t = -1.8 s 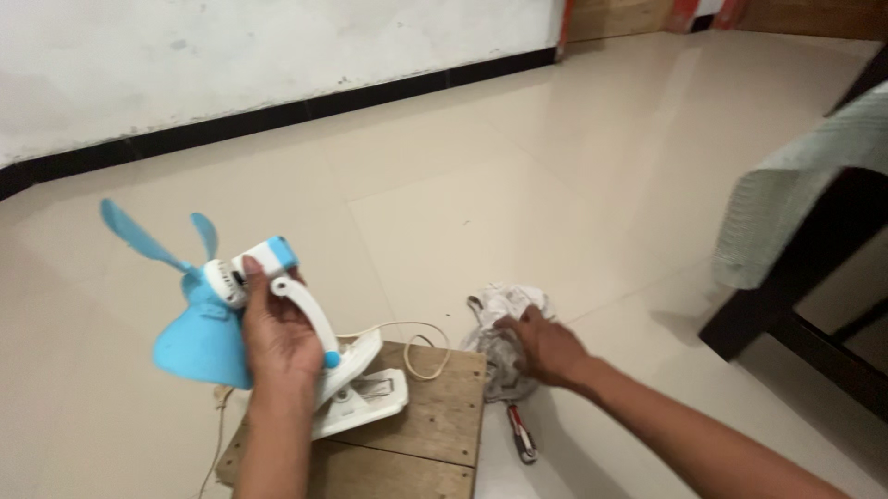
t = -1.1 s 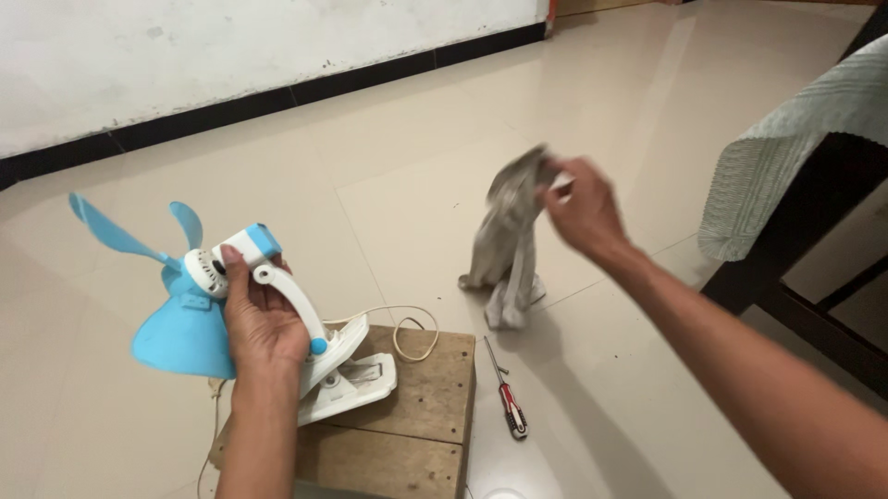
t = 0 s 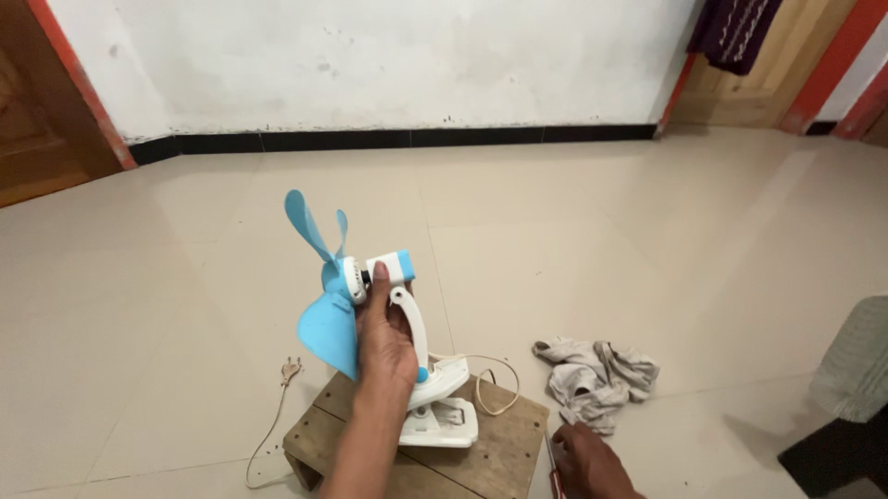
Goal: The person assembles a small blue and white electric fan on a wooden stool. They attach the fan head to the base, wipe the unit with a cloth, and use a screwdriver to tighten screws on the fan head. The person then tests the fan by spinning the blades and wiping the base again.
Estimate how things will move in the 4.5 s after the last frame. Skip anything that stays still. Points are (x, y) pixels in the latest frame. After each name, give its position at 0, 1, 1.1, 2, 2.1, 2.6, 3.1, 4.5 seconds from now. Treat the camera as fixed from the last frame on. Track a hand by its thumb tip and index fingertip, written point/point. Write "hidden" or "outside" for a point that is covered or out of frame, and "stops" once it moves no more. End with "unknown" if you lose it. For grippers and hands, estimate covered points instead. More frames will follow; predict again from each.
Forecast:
small metal screw: hidden hidden hidden hidden hidden hidden (560, 319) (394, 303)
right hand: (557, 451)/(559, 440) (563, 449)/(569, 446) (549, 460)/(571, 463) (601, 455)/(604, 443) (600, 432)/(598, 433) (578, 413)/(575, 405) (563, 325)/(567, 318) (405, 311)/(411, 304)

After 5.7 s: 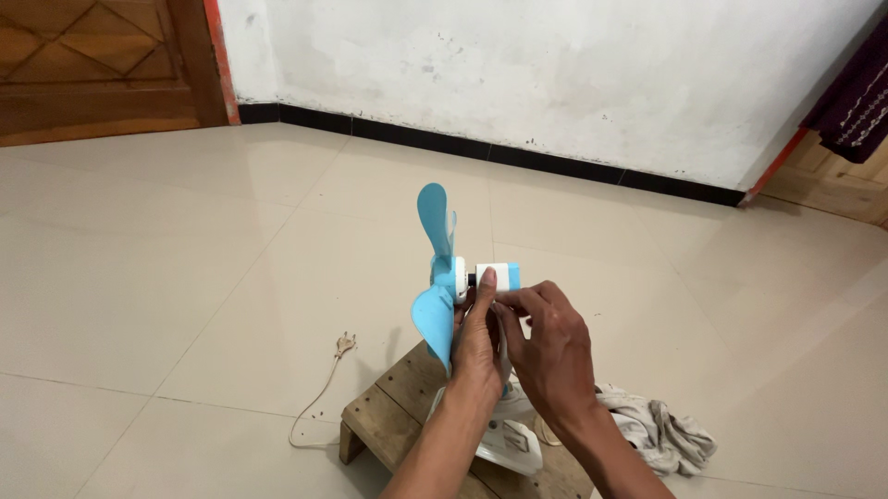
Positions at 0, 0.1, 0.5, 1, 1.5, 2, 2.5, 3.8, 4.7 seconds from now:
right hand: (502, 307)/(503, 298) (503, 306)/(504, 297) (509, 307)/(510, 304) (501, 305)/(513, 305) (502, 303)/(518, 305) (507, 326)/(515, 308) (506, 315)/(508, 306) (626, 494)/(641, 479) (571, 374)/(560, 347)

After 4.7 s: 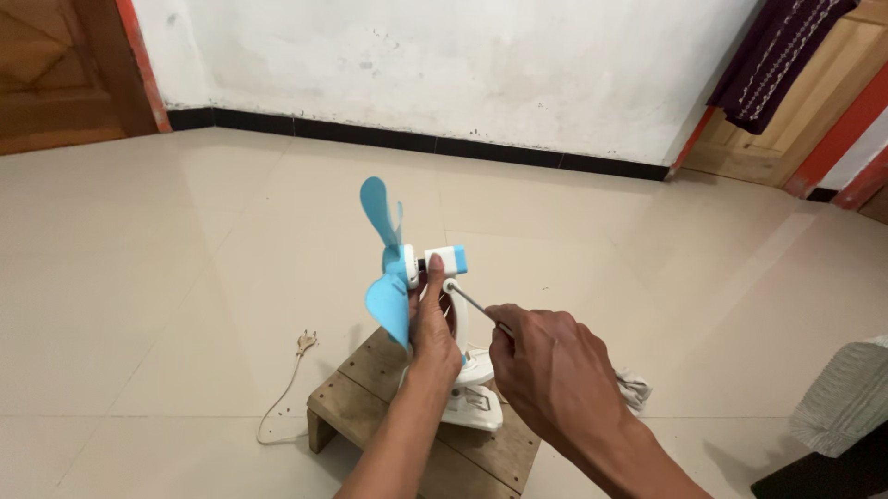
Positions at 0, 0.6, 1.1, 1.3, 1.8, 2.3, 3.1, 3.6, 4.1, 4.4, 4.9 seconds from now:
blue and white electric fan: (419, 284) (424, 287) (422, 286) (422, 285) (420, 286) (424, 290) (432, 286) (439, 289) stops
red-handled screwdriver: (497, 323) (493, 326) (477, 313) (473, 311) (468, 311) (479, 311) (489, 331) (509, 340) (503, 346) (499, 344) (507, 350)
left hand: (437, 264)/(431, 267) (442, 266)/(435, 269) (440, 268)/(433, 272) (439, 266)/(432, 271) (439, 268)/(433, 271) (443, 273)/(437, 272) (455, 270)/(445, 266) (465, 275)/(445, 264) stops
right hand: (503, 334)/(493, 313) (498, 334)/(490, 316) (497, 340)/(496, 333) (499, 338)/(485, 318) (482, 327)/(491, 336) (493, 308)/(503, 303) (490, 345)/(520, 360) (502, 349)/(537, 376) (502, 354)/(533, 377) (501, 342)/(523, 392) (499, 358)/(518, 382)

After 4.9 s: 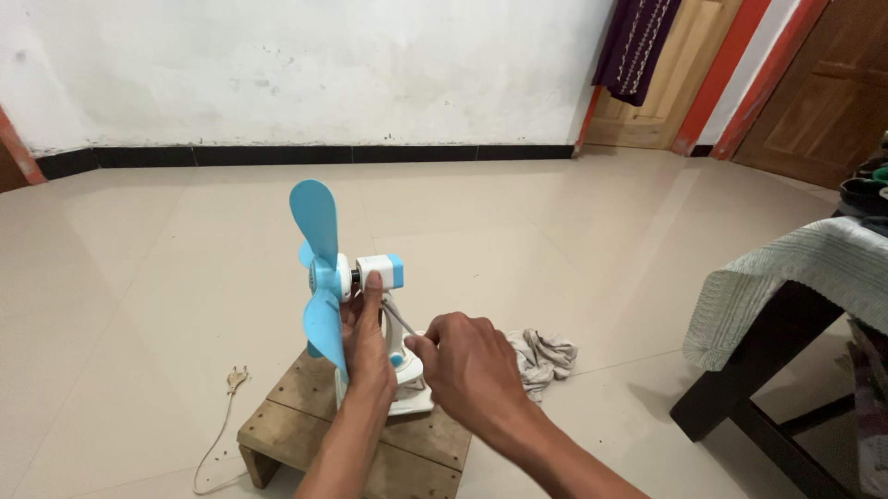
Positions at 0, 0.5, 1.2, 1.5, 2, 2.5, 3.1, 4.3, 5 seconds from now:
blue and white electric fan: (351, 294) (350, 299) (350, 299) (353, 299) (353, 301) (364, 323) (364, 341) (357, 348) (360, 352)
red-handled screwdriver: (418, 337) (434, 356) (421, 301) (420, 303) (413, 300) (419, 303) (417, 315) (411, 342) (414, 312)
left hand: (373, 280)/(359, 274) (368, 284)/(366, 278) (351, 297)/(374, 294) (354, 296)/(377, 291) (322, 306)/(380, 304) (374, 314)/(396, 316) (374, 344)/(362, 304) (343, 376)/(363, 328) (383, 346)/(379, 315)
right hand: (411, 345)/(433, 364) (423, 327)/(406, 358) (382, 318)/(400, 298) (382, 315)/(398, 294) (385, 315)/(403, 299) (391, 311)/(400, 299) (391, 336)/(396, 308) (384, 364)/(381, 331) (388, 346)/(388, 304)

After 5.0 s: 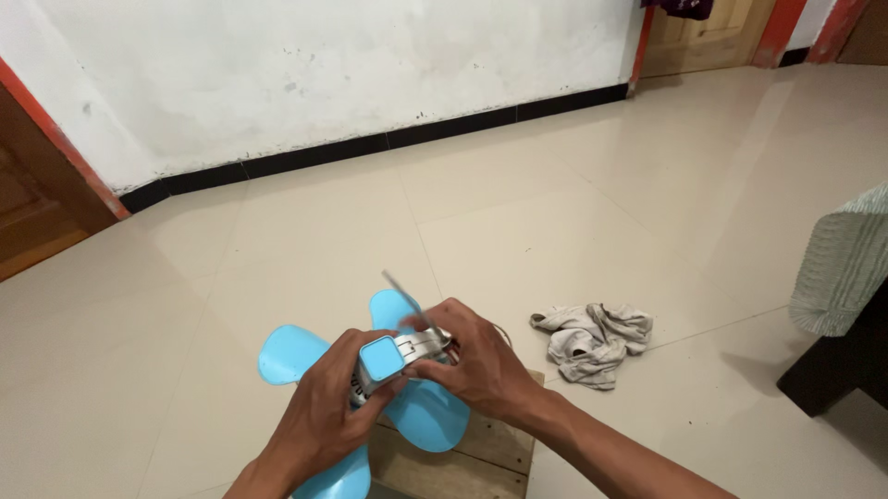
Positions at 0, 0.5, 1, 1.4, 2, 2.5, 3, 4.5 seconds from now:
blue and white electric fan: (379, 384) (363, 352) (357, 356) (361, 357) (361, 356) (361, 354) (362, 354) (367, 351)
red-handled screwdriver: (436, 331) (471, 348) (446, 350) (440, 347) (439, 348) (437, 344) (429, 345) (437, 343)
left hand: (402, 378)/(394, 342) (379, 330)/(355, 326) (376, 331)/(357, 329) (378, 329)/(361, 324) (378, 326)/(362, 322) (378, 327)/(362, 322) (376, 327)/(363, 315) (382, 332)/(362, 317)
right hand: (410, 373)/(407, 324) (476, 365)/(462, 343) (442, 357)/(434, 341) (439, 358)/(431, 340) (438, 359)/(427, 338) (434, 356)/(453, 351) (423, 354)/(448, 345) (434, 357)/(445, 335)

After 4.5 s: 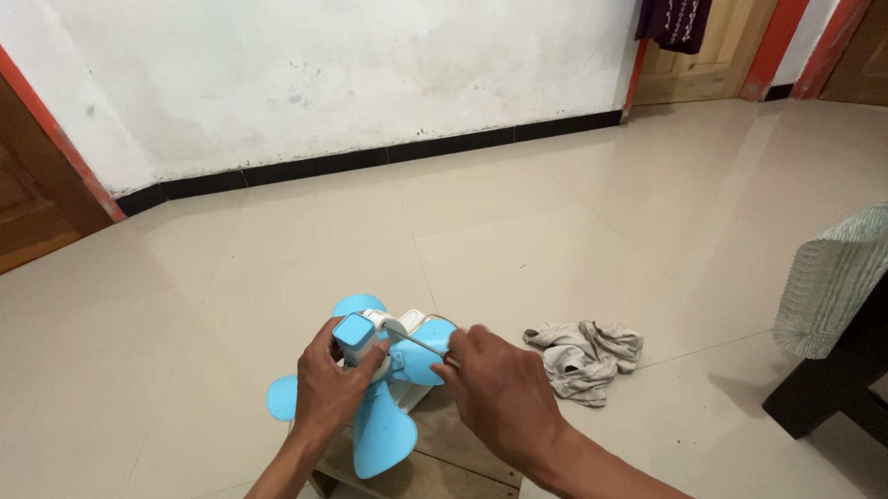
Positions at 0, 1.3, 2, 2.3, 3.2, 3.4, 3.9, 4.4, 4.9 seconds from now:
red-handled screwdriver: (443, 356) (431, 347) (451, 351) (418, 343) (441, 353) (417, 347) (441, 352) (414, 341) (431, 342)
left hand: (387, 344)/(367, 329) (379, 337)/(359, 318) (381, 335)/(361, 315) (373, 332)/(350, 317) (374, 334)/(350, 315) (374, 332)/(349, 316) (377, 330)/(350, 314) stops
right hand: (439, 370)/(451, 348) (460, 373)/(427, 340) (438, 358)/(440, 340) (449, 364)/(412, 334) (431, 365)/(432, 334) (432, 372)/(415, 344) (435, 344)/(428, 348) (438, 367)/(413, 338) (429, 346)/(432, 349)

